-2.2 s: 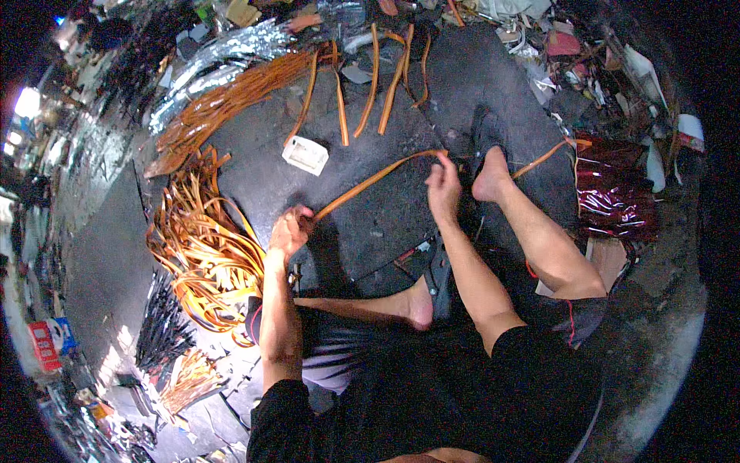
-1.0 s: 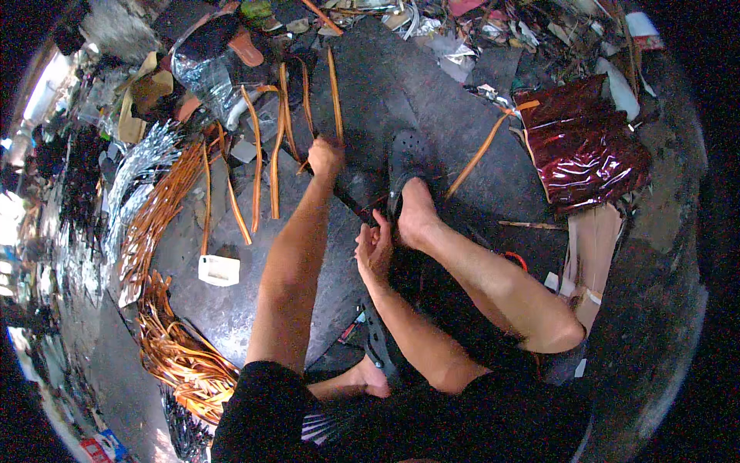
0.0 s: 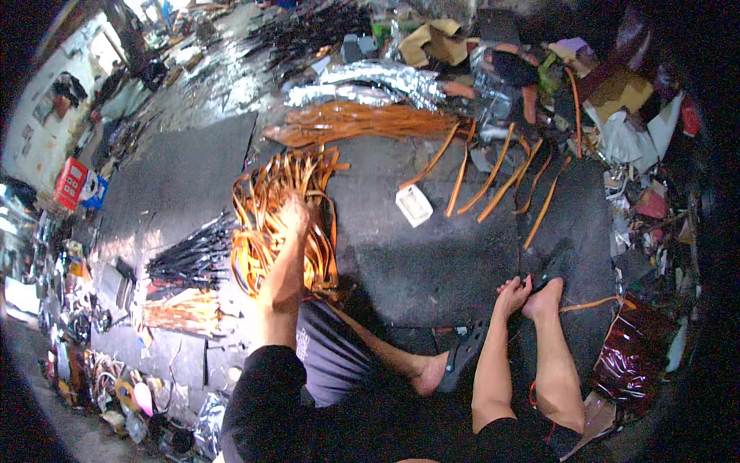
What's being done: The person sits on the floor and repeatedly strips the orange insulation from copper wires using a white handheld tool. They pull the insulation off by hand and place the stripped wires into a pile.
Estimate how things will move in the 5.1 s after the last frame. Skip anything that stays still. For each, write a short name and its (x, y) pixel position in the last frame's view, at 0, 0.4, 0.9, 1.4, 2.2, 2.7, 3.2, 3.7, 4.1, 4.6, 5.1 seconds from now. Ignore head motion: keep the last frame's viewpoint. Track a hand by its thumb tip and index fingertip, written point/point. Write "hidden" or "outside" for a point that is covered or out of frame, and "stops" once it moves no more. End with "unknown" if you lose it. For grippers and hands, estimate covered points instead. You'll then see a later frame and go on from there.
orange strip: hidden (275, 162) (360, 266) (397, 254) (433, 263) (451, 252) (465, 250) (481, 252) (455, 250) (442, 247) (466, 237)
left hand: (312, 199)/(300, 199) (266, 171)/(267, 173) (357, 265)/(352, 268) (368, 249)/(367, 252) (398, 256)/(399, 258) (406, 250)/(406, 250) (408, 251)/(412, 247) (401, 246)/(411, 242) (396, 243)/(405, 240) (388, 244)/(389, 245) (408, 252)/(406, 253)
right hand: (518, 277)/(528, 275) (495, 262)/(514, 256) (377, 276)/(376, 255) (424, 255)/(421, 239) (470, 268)/(464, 255) (459, 235)/(471, 210) (408, 227)/(421, 196) (442, 224)/(449, 217) (512, 272)/(521, 256) (420, 268)/(426, 248) (428, 223)/(428, 209)

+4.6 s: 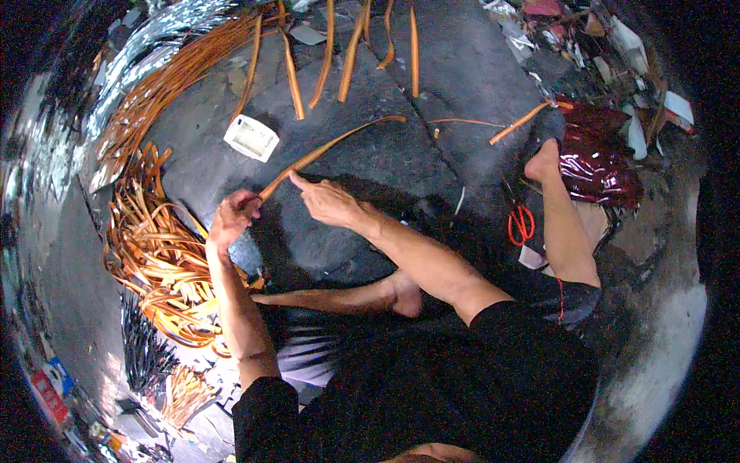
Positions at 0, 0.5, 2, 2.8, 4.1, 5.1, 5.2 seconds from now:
orange strip: (314, 154) (335, 125) (306, 159) (443, 33) (509, 105) stops
left hand: (255, 201)/(259, 200) (282, 191)/(281, 192) (251, 205)/(248, 198) (503, 5)/(498, 10) (174, 201)/(171, 209) (249, 274)/(251, 267) (250, 270)/(253, 265)
right hand: (306, 197)/(297, 171) (278, 147)/(267, 133) (316, 191)/(308, 167) (375, 153)/(387, 131) (394, 145)/(400, 125) (271, 244)/(242, 214) (272, 248)/(242, 221)

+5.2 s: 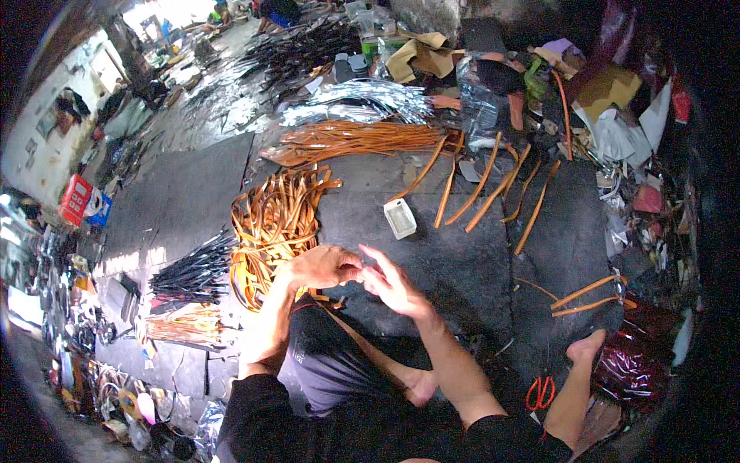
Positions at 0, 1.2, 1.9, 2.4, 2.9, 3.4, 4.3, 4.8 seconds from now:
orange strip: hidden (428, 260) (446, 259) (433, 262) (419, 263) (466, 260) (426, 264) (435, 255)
left hand: (357, 275)/(358, 276) (411, 264)/(414, 260) (401, 260)/(418, 254) (399, 261)/(401, 260) (404, 263)/(407, 257) (416, 261)/(417, 258) (367, 248)/(371, 245) (380, 258)/(377, 253)
right hand: (377, 276)/(373, 248) (402, 241)/(412, 216) (499, 260)/(505, 248) (486, 277)/(492, 261) (420, 251)/(429, 239) (431, 237)/(434, 221) (354, 287)/(353, 268) (482, 279)/(492, 270)

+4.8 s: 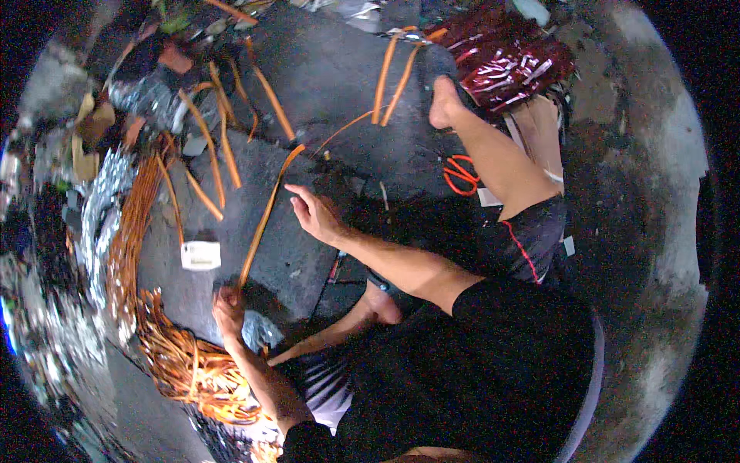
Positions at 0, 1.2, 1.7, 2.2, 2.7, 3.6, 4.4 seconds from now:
orange strip: (262, 226) (260, 226) (266, 94) (384, 8) (368, 76) stops
left hand: (240, 286)/(235, 287) (236, 298)/(235, 294) (215, 120)/(221, 112) (369, 14)/(371, 19) (300, 142)/(299, 155) (169, 368)/(171, 367) (228, 327)/(232, 325)
right hand: (299, 199)/(295, 184) (312, 178)/(316, 165) (310, 183)/(314, 169) (306, 190)/(309, 177) (307, 184)/(312, 170) (295, 214)/(287, 200) (272, 235)/(257, 232)

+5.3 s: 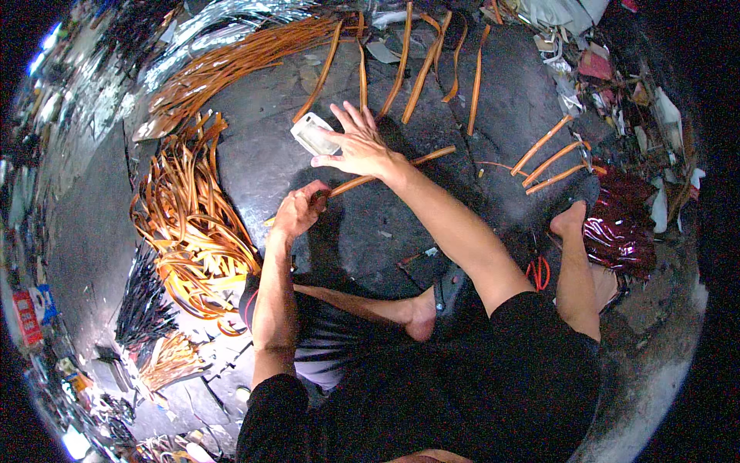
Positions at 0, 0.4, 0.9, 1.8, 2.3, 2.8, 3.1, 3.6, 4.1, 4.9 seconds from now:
orange strip: (361, 181) (364, 179) (377, 174) (365, 177) (369, 174) (355, 182) (362, 173) (590, 105) (607, 102) (541, 129)
left hand: (324, 200)/(326, 193) (319, 202)/(327, 190) (315, 200)/(321, 193) (329, 197)/(335, 189) (310, 204)/(310, 199) (277, 212)/(282, 200) (291, 215)/(291, 208) (551, 67)/(545, 66) (580, 88)/(578, 82) (291, 177)/(285, 178)
right hand: (319, 166)/(322, 131) (358, 147)/(364, 139) (430, 177)/(429, 154) (358, 144)/(359, 129) (364, 205)/(362, 175) (288, 249)/(268, 229) (401, 191)/(400, 176) (444, 179)/(462, 170) (431, 179)/(452, 169) (445, 179)/(460, 168)

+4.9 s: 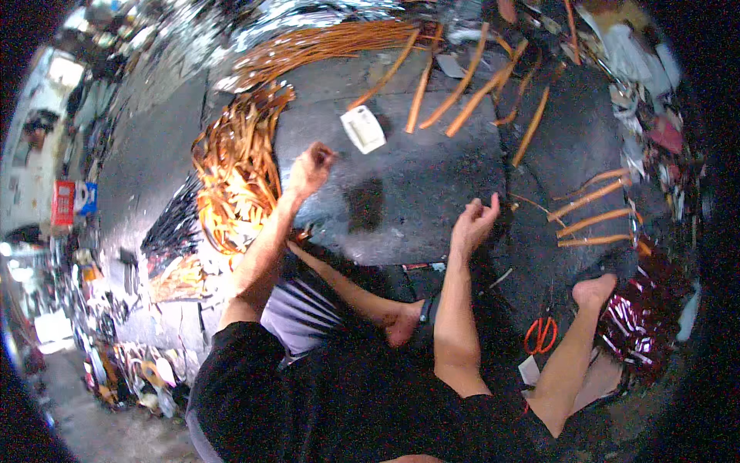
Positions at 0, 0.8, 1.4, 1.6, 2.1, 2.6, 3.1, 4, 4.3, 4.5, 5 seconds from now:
orange strip: hidden (203, 129) (375, 184) (382, 196) (386, 195) (381, 197) (398, 201) (409, 170) (422, 172) (437, 170) (437, 166)
left hand: (337, 154)/(332, 154) (197, 142)/(200, 150) (256, 202)/(254, 197) (244, 310)/(244, 306) (273, 392)/(278, 374) (277, 392)/(278, 375) (378, 202)/(379, 206) (377, 173)/(374, 175) (377, 176)/(374, 178) (375, 179)/(378, 177) (376, 179)/(383, 172)
right hand: (479, 201)/(498, 196) (428, 185)/(442, 166) (438, 203)/(441, 182) (458, 210)/(470, 189) (461, 207)/(480, 184) (459, 208)/(472, 185) (418, 203)/(409, 160) (456, 142)/(456, 122) (467, 147)/(485, 123) (372, 158)/(388, 112) (350, 145)/(368, 113)

